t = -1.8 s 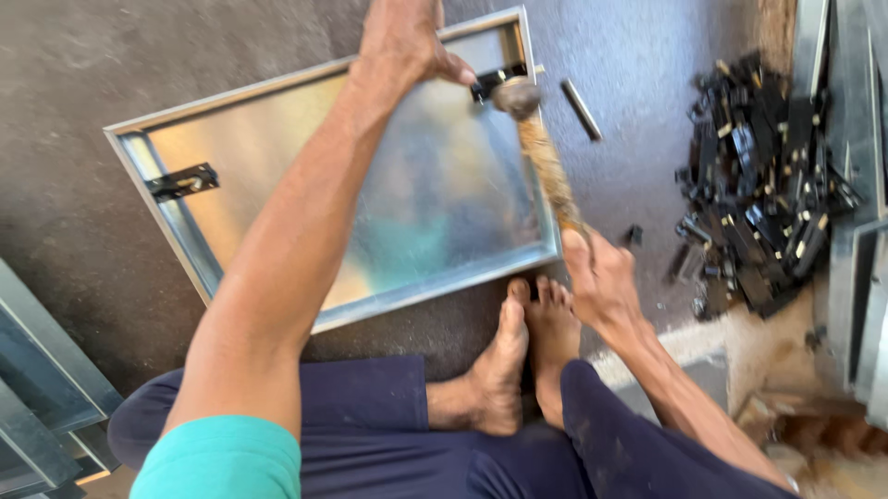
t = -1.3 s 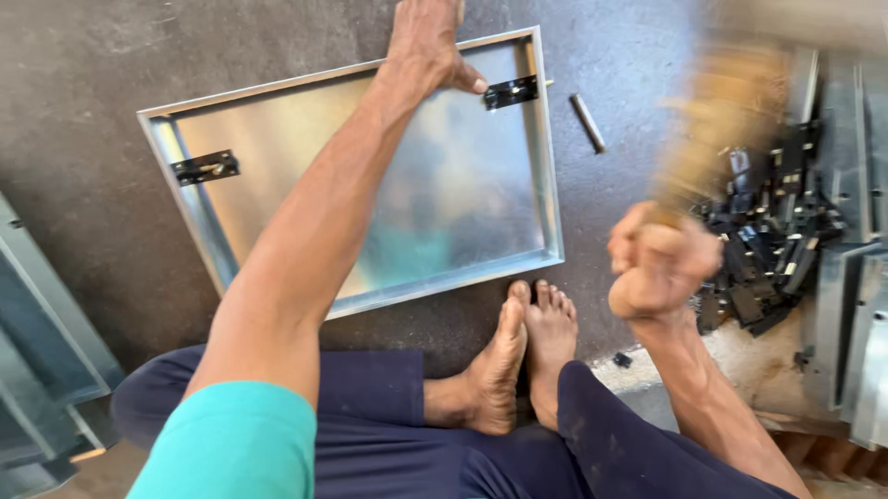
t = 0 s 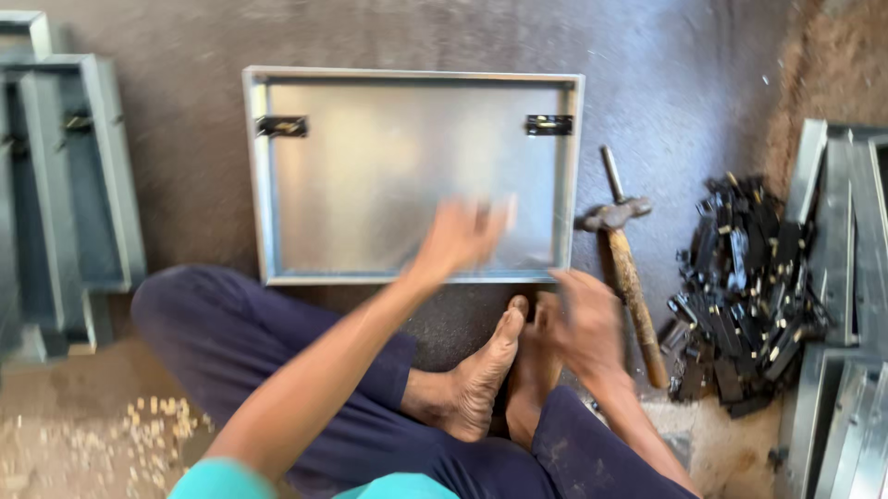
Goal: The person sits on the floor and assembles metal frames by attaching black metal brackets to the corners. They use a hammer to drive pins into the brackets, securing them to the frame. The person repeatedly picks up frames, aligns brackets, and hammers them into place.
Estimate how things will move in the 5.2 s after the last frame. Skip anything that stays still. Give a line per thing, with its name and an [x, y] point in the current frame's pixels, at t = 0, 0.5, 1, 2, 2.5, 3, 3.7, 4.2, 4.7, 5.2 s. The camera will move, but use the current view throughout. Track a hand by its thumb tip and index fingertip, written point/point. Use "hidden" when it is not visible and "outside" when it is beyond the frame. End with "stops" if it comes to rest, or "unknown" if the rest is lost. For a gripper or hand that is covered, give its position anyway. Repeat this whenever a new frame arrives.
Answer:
shallow metal tray frame: [413, 176] [226, 255] outside hidden hidden hidden hidden hidden hidden hidden
shallow metal tray frame: hidden hidden hidden outside [763, 203] [421, 165] [379, 154] stops
black latch bracket: hidden hidden hidden hidden hidden hidden [784, 353] [657, 347] [450, 222] [437, 212]
left hand: [508, 209]/[493, 232] [235, 314]/[223, 297] outside [433, 265]/[432, 254] [571, 214]/[543, 132] [258, 222]/[234, 170] [463, 247]/[465, 227] [637, 350]/[644, 335] [449, 213]/[447, 175] [433, 211]/[429, 204]
right hand: [546, 299]/[558, 275] [381, 373]/[361, 349] [265, 355]/[245, 344] [843, 207]/outside [613, 302]/[615, 279] [700, 317]/[721, 306] [754, 353]/[794, 340] [690, 366]/[699, 356] [663, 356]/[666, 356] [695, 358]/[694, 358]

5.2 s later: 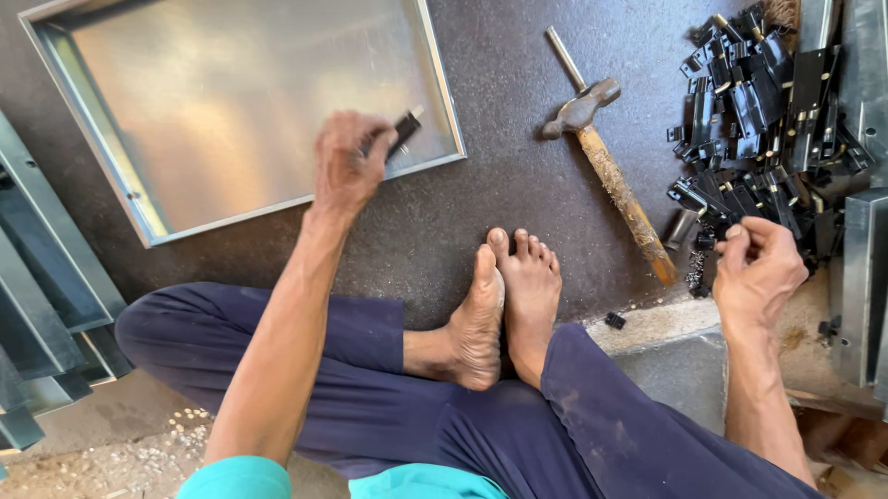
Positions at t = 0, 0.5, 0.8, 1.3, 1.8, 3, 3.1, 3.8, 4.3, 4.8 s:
wooden-handled hammer: [613, 187] [613, 187] [613, 187] [613, 187] [613, 187] [629, 161] [632, 168] [542, 114] [633, 172] [587, 190]
black latch bracket: [398, 133] [406, 150] [411, 126] [425, 90] [430, 79] [453, 62] [449, 67] [442, 67] [436, 72] [436, 72]
thin steel punch rod: [566, 60] [566, 60] [566, 60] [566, 60] [566, 60] [566, 60] [566, 60] [566, 60] [566, 60] [463, 26]
left hand: [394, 133]/[386, 127] [405, 149]/[399, 129] [404, 144]/[400, 110] [428, 125]/[429, 105] [435, 115]/[436, 100] [458, 103]/[453, 87] [459, 103]/[454, 89] [457, 83]/[449, 94] [513, 65]/[554, 41] [467, 32]/[475, 28]
right hand: [737, 230]/[737, 230] [504, 149]/[510, 139] [470, 159]/[474, 148] [482, 151]/[482, 139] [491, 72]/[488, 28] [642, 210]/[672, 203] [646, 227]/[657, 226] [556, 174]/[565, 185] [637, 243]/[629, 277] [602, 250]/[604, 265]

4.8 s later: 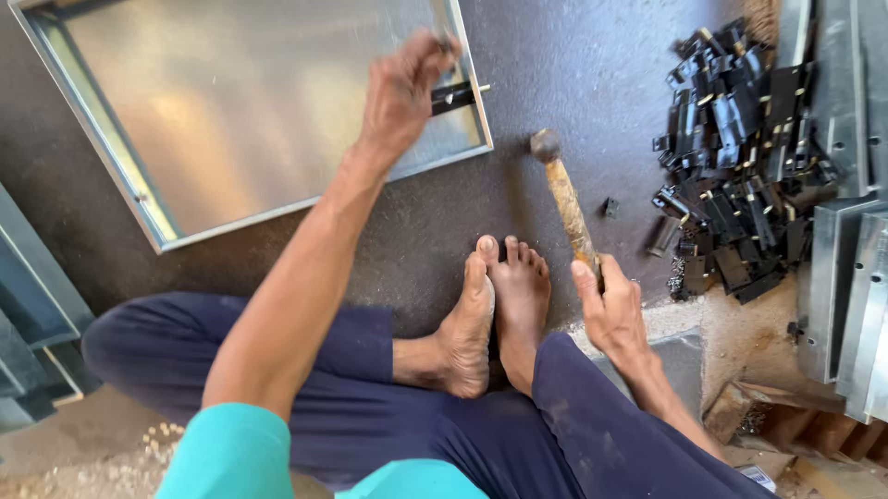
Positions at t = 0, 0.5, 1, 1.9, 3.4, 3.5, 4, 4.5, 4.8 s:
shallow metal tray frame: [264, 94] [264, 94] [264, 94] [264, 94] [264, 94] [264, 94] [264, 94] [324, 94] [273, 114]
wooden-handled hammer: [566, 208] [787, 183] [561, 165] [674, 187] [571, 228] [599, 243] [643, 232] stops
black latch bracket: [451, 97] [451, 97] [451, 97] hidden [460, 129] [451, 112] [481, 95] [473, 70] [473, 70]
thin steel punch rod: [444, 49] [462, 87] [431, 76] [650, 200] stops
short thick steel cylinder: [663, 236] [663, 236] [663, 236] [487, 50] hidden [523, 195] stops
left hand: [448, 54]/[455, 51] [457, 96]/[466, 77] [447, 87]/[453, 72] [496, 82]/[489, 22] [461, 135]/[457, 112] [452, 133]/[444, 87] [458, 111]/[454, 92] [440, 146]/[434, 150] [434, 150]/[397, 147]
right hand: [581, 266]/[583, 279] [661, 228]/[628, 245] [588, 227]/[587, 259] [655, 259]/[636, 289] [572, 272]/[584, 281] [605, 287]/[612, 284] [680, 243]/[686, 239] [512, 174]/[517, 161] [492, 164]/[520, 114]

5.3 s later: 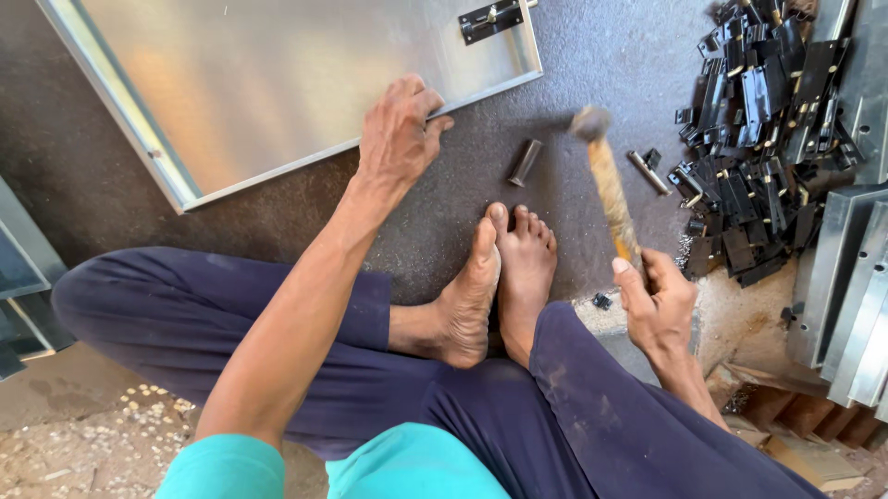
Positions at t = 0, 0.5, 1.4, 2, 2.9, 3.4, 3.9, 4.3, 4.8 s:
shallow metal tray frame: [298, 49] [302, 60] [299, 46] [295, 21] [307, 36] [292, 17] outside [311, 54] [311, 54]
wooden-handled hammer: [610, 194] [532, 112] [644, 84] [543, 140] [537, 171] [590, 179] [586, 183] stops
left hand: [451, 122]/[435, 111] [451, 126]/[439, 119] [473, 13]/[440, 2] [464, 14]/outside [465, 17]/outside [461, 116]/[423, 91] unknown
right hand: [617, 263]/[625, 252] [551, 186]/[551, 204] [600, 203]/[579, 211] [565, 210]/[562, 233] [555, 226]/[549, 226] [614, 234]/[632, 218] [580, 112]/[590, 82] [558, 181]/[561, 165] [676, 255]/[688, 252]

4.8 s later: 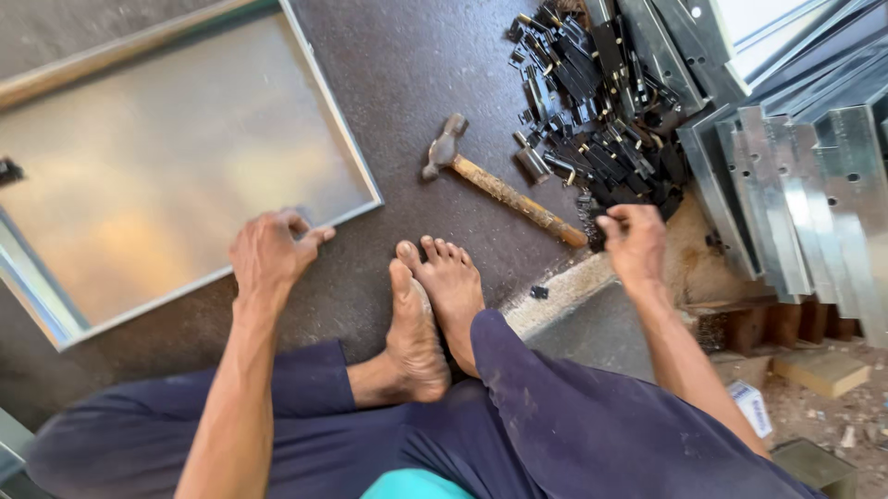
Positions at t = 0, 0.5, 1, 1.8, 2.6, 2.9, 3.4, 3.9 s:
wooden-handled hammer: [502, 191] [502, 191] [502, 191] [502, 191] [502, 191] [502, 191] [513, 198] [446, 131]
black latch bracket: hidden [369, 166] [262, 243] [261, 182] [281, 71] [284, 67] [303, 65] [309, 73]
left hand: [329, 234]/[304, 238] [375, 179]/[370, 152] [290, 246]/[253, 214] [271, 192]/[265, 189] [306, 111]/[291, 91] [309, 104]/[295, 85] [326, 100]/[308, 89] [331, 96]/[315, 93]
right hand: [601, 220]/[612, 213] [575, 228]/[593, 218] [601, 221]/[605, 217] [590, 166]/[592, 163] [334, 101]/[344, 86] [337, 96]/[349, 96] [490, 199]/[511, 172] [439, 168]/[456, 181]

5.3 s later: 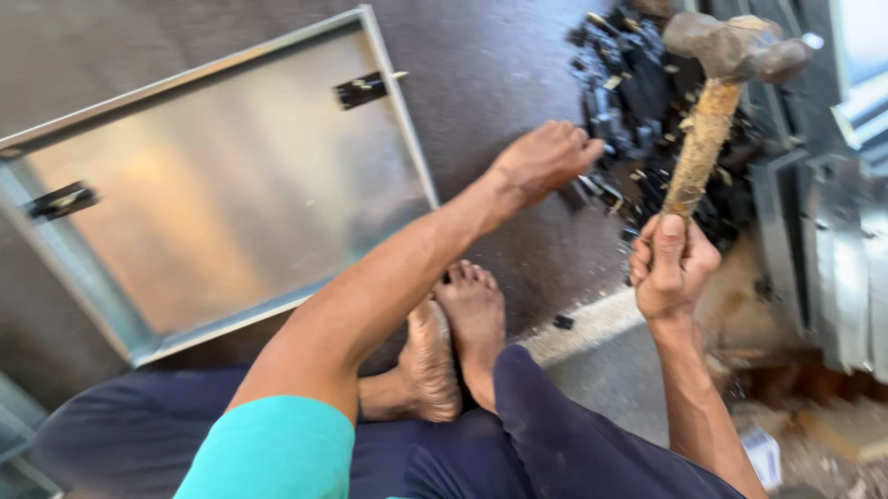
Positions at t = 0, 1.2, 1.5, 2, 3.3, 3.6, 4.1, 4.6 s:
wooden-handled hammer: [705, 132] [528, 122] [640, 75] [544, 124] [696, 39] [475, 109] [517, 160] [554, 234]
thin steel punch rod: [588, 184] [368, 54] [384, 56] [368, 37] [551, 115] stops
short thick steel cylinder: hidden hidden hidden hidden [381, 59] [383, 53] [351, 24] [484, 130]
left hand: [560, 160]/[581, 149] [382, 66]/[376, 49] [388, 71]/[387, 53] [386, 62]/[392, 48] [367, 74]/[367, 56] [362, 58]/[363, 39] [357, 62]/[361, 32] [361, 106]/[340, 91]
right hand: [675, 218]/[649, 238] [543, 219]/[541, 242] [526, 203]/[535, 218] [560, 207]/[565, 232] [568, 203]/[564, 220] [494, 194]/[503, 220] [525, 227]/[530, 242] [624, 204]/[639, 195]

